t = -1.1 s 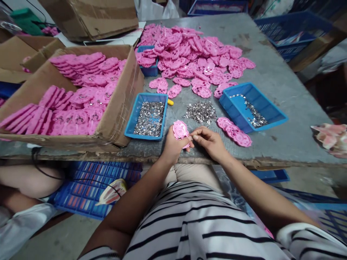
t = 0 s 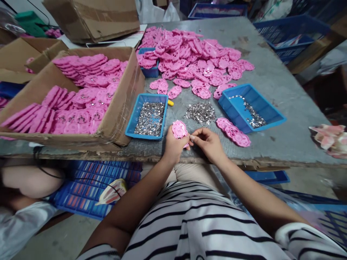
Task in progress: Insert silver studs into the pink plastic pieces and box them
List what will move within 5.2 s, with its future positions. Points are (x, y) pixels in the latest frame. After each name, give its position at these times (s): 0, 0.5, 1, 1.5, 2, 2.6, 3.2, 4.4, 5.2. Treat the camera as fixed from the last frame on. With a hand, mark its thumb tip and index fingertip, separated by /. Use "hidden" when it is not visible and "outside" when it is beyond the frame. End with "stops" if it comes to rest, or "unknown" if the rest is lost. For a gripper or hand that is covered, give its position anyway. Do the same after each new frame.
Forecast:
pink plastic piece: (181, 132) (181, 134) (184, 137) (184, 137) (185, 137) (186, 138) (185, 138) (14, 96) (15, 98)
left hand: (191, 137)/(182, 128) (190, 137)/(183, 127) (185, 134)/(188, 123) (185, 134)/(189, 125) (190, 142)/(189, 128) (191, 144)/(190, 131) (190, 146)/(189, 133) (31, 107)/(6, 96) (27, 116)/outside
right hand: (189, 135)/(193, 138) (191, 132)/(193, 138) (187, 135)/(190, 140) (186, 136)/(188, 139) (186, 136)/(189, 140) (196, 127)/(197, 131) (194, 130)/(196, 131) stops

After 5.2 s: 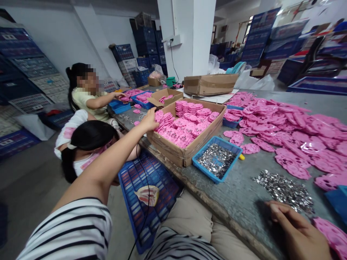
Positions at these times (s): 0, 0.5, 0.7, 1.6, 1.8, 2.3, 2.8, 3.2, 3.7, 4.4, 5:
pink plastic piece: (250, 148) (250, 148) (250, 148) (247, 150) (247, 152) (257, 160) (248, 192) (246, 192) (244, 193) (244, 193) (247, 195)
left hand: (157, 124)/(156, 109) (157, 127)/(158, 123) (157, 127)/(157, 126) (186, 133)/(192, 118) (200, 165)/(224, 155) (235, 180)/(242, 186) (251, 190)/(253, 192) (250, 194)/(250, 191) (250, 200)/(249, 192) (250, 199)/(248, 192) (258, 207)/(252, 194)
right hand: (267, 206)/(265, 205) (268, 206)/(265, 206) (269, 207)/(266, 207) (250, 155)/(247, 151) (243, 152)/(243, 152) (258, 169)/(254, 157) (268, 203)/(264, 204) (271, 208)/(269, 209) (312, 228)/(306, 221) (317, 227)/(308, 223) (286, 215)/(287, 220)

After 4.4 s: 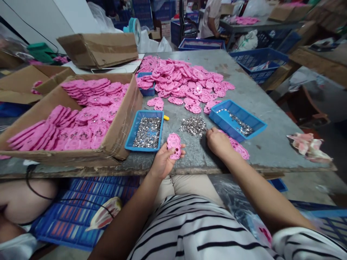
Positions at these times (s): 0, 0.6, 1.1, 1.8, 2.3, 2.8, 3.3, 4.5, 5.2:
left hand: (178, 147)/(177, 142) (184, 149)/(179, 142) (187, 145)/(180, 143) (186, 146)/(179, 142) (175, 141)/(176, 133) (180, 152)/(172, 134) (184, 156)/(175, 136) (185, 156)/(178, 137) (186, 155)/(179, 137)
right hand: (210, 135)/(208, 136) (199, 140)/(200, 142) (182, 148)/(186, 149) (183, 146)/(188, 149) stops

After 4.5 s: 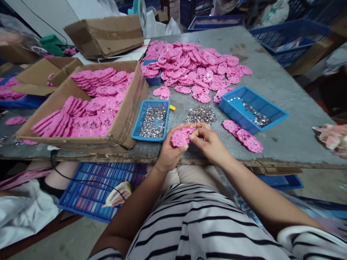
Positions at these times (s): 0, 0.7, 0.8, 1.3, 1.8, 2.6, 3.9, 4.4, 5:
small bunch of pink plastic pieces: (243, 136) (243, 136) (243, 136) (243, 136) (243, 136) (243, 136) (243, 136) (232, 132) (214, 130)
left hand: (191, 146)/(183, 126) (191, 145)/(185, 126) (191, 145)/(185, 126) (185, 140)/(180, 123) (187, 142)/(179, 127) (188, 143)/(182, 131) (188, 141)/(184, 128) stops
right hand: (189, 135)/(193, 142) (190, 135)/(193, 140) (190, 134)/(193, 140) (194, 131)/(195, 131) (231, 112)/(233, 111) (230, 116)/(228, 114) (252, 130)/(245, 123) (219, 145)/(221, 134) (215, 137)/(216, 129)

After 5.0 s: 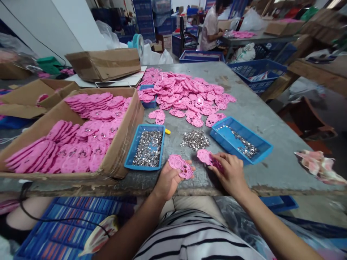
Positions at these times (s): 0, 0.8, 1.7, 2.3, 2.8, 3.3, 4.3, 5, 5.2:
small bunch of pink plastic pieces: (209, 160) (177, 125) (187, 124) stops
left hand: (182, 169)/(180, 158) (184, 170)/(180, 159) (183, 173)/(179, 159) (183, 171)/(181, 159) (183, 170)/(180, 159) (179, 170)/(177, 159) (186, 171)/(177, 155) (192, 170)/(183, 158) (191, 170)/(183, 157)
right hand: (210, 164)/(210, 155) (169, 127)/(168, 123) (150, 150)/(151, 148) (150, 148)/(152, 145) (149, 149)/(150, 147) (154, 146)/(151, 148) (187, 163)/(187, 158) (192, 168)/(189, 170) (191, 168)/(190, 170)

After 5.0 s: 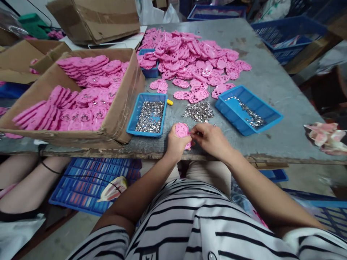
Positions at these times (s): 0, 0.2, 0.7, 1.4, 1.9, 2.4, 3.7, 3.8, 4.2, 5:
pink plastic piece: (183, 134) (183, 134) (185, 133) (190, 132) (188, 131) hidden (187, 134) (187, 134) (181, 129) (181, 129)
left hand: (193, 137)/(185, 126) (192, 137)/(185, 126) (179, 124)/(184, 120) (182, 124)/(188, 116) (180, 124)/(185, 119) (195, 136)/(188, 128) (193, 137)/(188, 123) (193, 137)/(187, 123) (190, 131)/(184, 123) (196, 133)/(186, 126)
right hand: (193, 136)/(191, 137) (192, 135)/(192, 137) (196, 134)/(198, 138) (196, 136)/(199, 141) (193, 135)/(199, 136) (152, 125)/(149, 125) (153, 126)/(150, 130) (152, 123)/(148, 125) (189, 122)/(186, 123) (195, 133)/(187, 132)

